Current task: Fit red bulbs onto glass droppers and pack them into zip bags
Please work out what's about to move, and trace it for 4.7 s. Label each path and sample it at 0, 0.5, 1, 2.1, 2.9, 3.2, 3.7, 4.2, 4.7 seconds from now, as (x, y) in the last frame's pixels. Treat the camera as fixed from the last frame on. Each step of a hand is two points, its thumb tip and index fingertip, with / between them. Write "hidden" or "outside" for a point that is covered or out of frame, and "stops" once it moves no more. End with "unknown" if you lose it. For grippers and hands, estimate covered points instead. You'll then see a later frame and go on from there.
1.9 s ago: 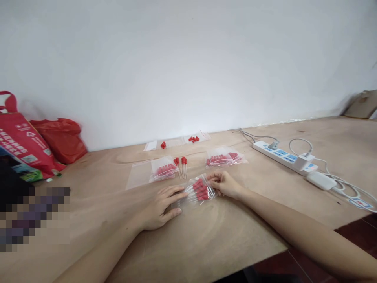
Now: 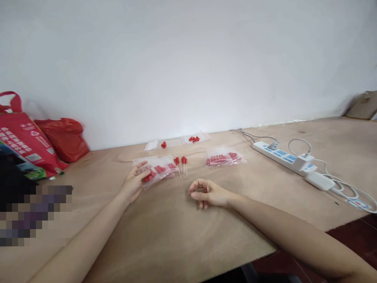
clear zip bag: (139, 171) (139, 167) (139, 163) (178, 191) stops
left hand: (152, 172)/(149, 162) (143, 170)/(138, 164) (136, 161)/(134, 164) (181, 213)/(186, 197) (182, 206)/(186, 192) stops
right hand: (191, 196)/(192, 191) (194, 201)/(194, 196) (194, 203)/(194, 197) unknown

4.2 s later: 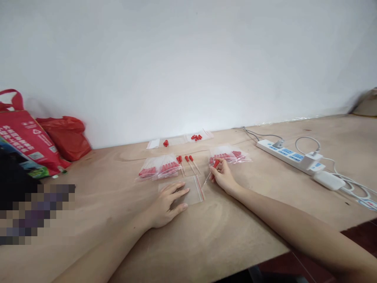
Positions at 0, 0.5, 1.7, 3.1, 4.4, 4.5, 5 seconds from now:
clear zip bag: (182, 191) (182, 191) (181, 189) (195, 193) stops
glass dropper with red bulb: (211, 172) (211, 172) (194, 184) (198, 199) stops
glass dropper with red bulb: hidden hidden hidden (194, 162) (216, 172) (215, 175) (218, 172)
left hand: (186, 205)/(190, 191) (186, 205)/(190, 191) (181, 197)/(187, 185) (180, 209)/(188, 199) (180, 207)/(188, 196) stops
right hand: (210, 167)/(214, 160) (210, 167)/(214, 160) (199, 181)/(203, 180) (193, 162)/(191, 161) (219, 159)/(222, 160) (220, 159)/(223, 161) (222, 158)/(225, 160)

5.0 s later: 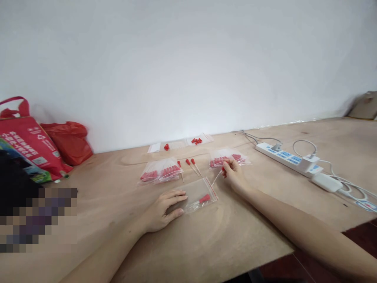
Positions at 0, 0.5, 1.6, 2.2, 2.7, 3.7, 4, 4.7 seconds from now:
glass dropper with red bulb: (218, 175) (200, 187) hidden hidden hidden hidden hidden hidden
glass dropper with red bulb: (196, 167) (196, 167) (206, 159) (217, 172) (204, 184) hidden hidden hidden
glass dropper with red bulb: (191, 167) (191, 167) (191, 167) (191, 167) (191, 167) (191, 167) (189, 163) (217, 173)
left hand: (181, 211)/(188, 199) (182, 209)/(186, 191) (180, 209)/(188, 199) (181, 208)/(186, 191) (182, 208)/(188, 189) (181, 210)/(190, 198) (181, 210)/(190, 201) (180, 209)/(190, 201)
right hand: (222, 161)/(225, 163) (207, 182)/(210, 179) (207, 157)/(210, 145) (220, 169)/(222, 164) (206, 184)/(210, 183) (204, 169)/(203, 170) (188, 165)/(188, 160) (216, 169)/(221, 160)

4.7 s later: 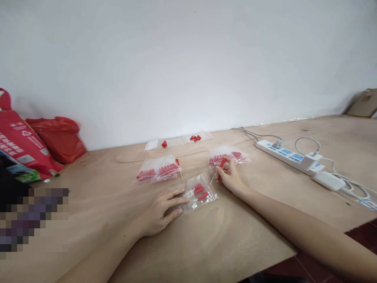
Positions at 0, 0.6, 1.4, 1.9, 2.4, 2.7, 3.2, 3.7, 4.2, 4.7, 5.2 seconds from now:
glass dropper with red bulb: (217, 172) (212, 176) (199, 189) hidden hidden hidden hidden hidden hidden hidden hidden
glass dropper with red bulb: (179, 168) (179, 168) (179, 168) (179, 168) (192, 169) (191, 167) (223, 167) (214, 174) (213, 176) (198, 188) hidden
left hand: (179, 210)/(189, 201) (179, 210)/(189, 200) (180, 209)/(187, 193) (180, 210)/(188, 196) (179, 212)/(187, 196) (178, 212)/(189, 202) (178, 210)/(187, 199) (180, 211)/(185, 202) (180, 212)/(183, 200) (181, 212)/(185, 194) (180, 212)/(183, 190)
right hand: (216, 167)/(221, 158) (212, 172)/(217, 168) (204, 188)/(206, 189) (187, 175)/(188, 165) (193, 173)/(192, 168) (194, 170)/(189, 164) (226, 161)/(231, 153) (216, 169)/(221, 162) (215, 172)/(222, 166) (204, 187)/(207, 187) (204, 192)/(203, 180)

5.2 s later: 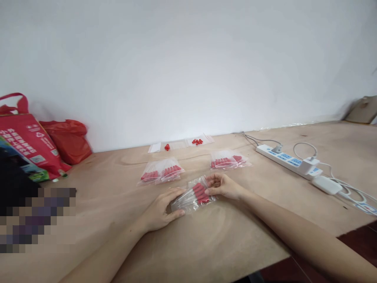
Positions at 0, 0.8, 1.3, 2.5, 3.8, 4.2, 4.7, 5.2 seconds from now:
clear zip bag: (194, 195) (207, 193) (199, 177) (198, 172) (194, 169) stops
left hand: (183, 212)/(186, 191) (180, 200)/(185, 189) (182, 203)/(188, 197) (190, 183)/(192, 183) (189, 180)/(191, 179) (189, 180)/(191, 181) (187, 179)/(189, 180) (186, 179)/(188, 181)
right hand: (206, 193)/(205, 182) (217, 184)/(219, 177) (211, 178)/(213, 174) (210, 176)/(208, 176) (192, 179)/(194, 180) (192, 180)/(195, 181) (200, 174)/(200, 175) (206, 171)/(207, 173)

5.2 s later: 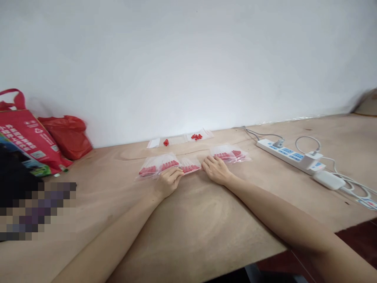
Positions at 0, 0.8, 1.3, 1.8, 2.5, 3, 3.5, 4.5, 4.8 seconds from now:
clear zip bag: (189, 165) (192, 161) (192, 162) (198, 162) stops
zip bag of droppers: (168, 163) (168, 160) (169, 163) (185, 169) (188, 172) (185, 169) (186, 169) (190, 168) (189, 170)
left hand: (182, 174)/(184, 176) (182, 173)/(180, 163) (169, 169)/(171, 169) (183, 176)/(186, 175) (182, 182)/(184, 182) (190, 180)/(192, 179) (189, 180)/(190, 180) (178, 178)/(179, 179) (180, 181)/(180, 181)
right hand: (203, 166)/(205, 169) (198, 166)/(201, 168) (201, 167)/(200, 168) (198, 176)/(195, 169) (201, 177)/(201, 180) (194, 178)/(195, 179) (192, 177)/(196, 179) (203, 170)/(205, 172) (197, 177)/(195, 172)

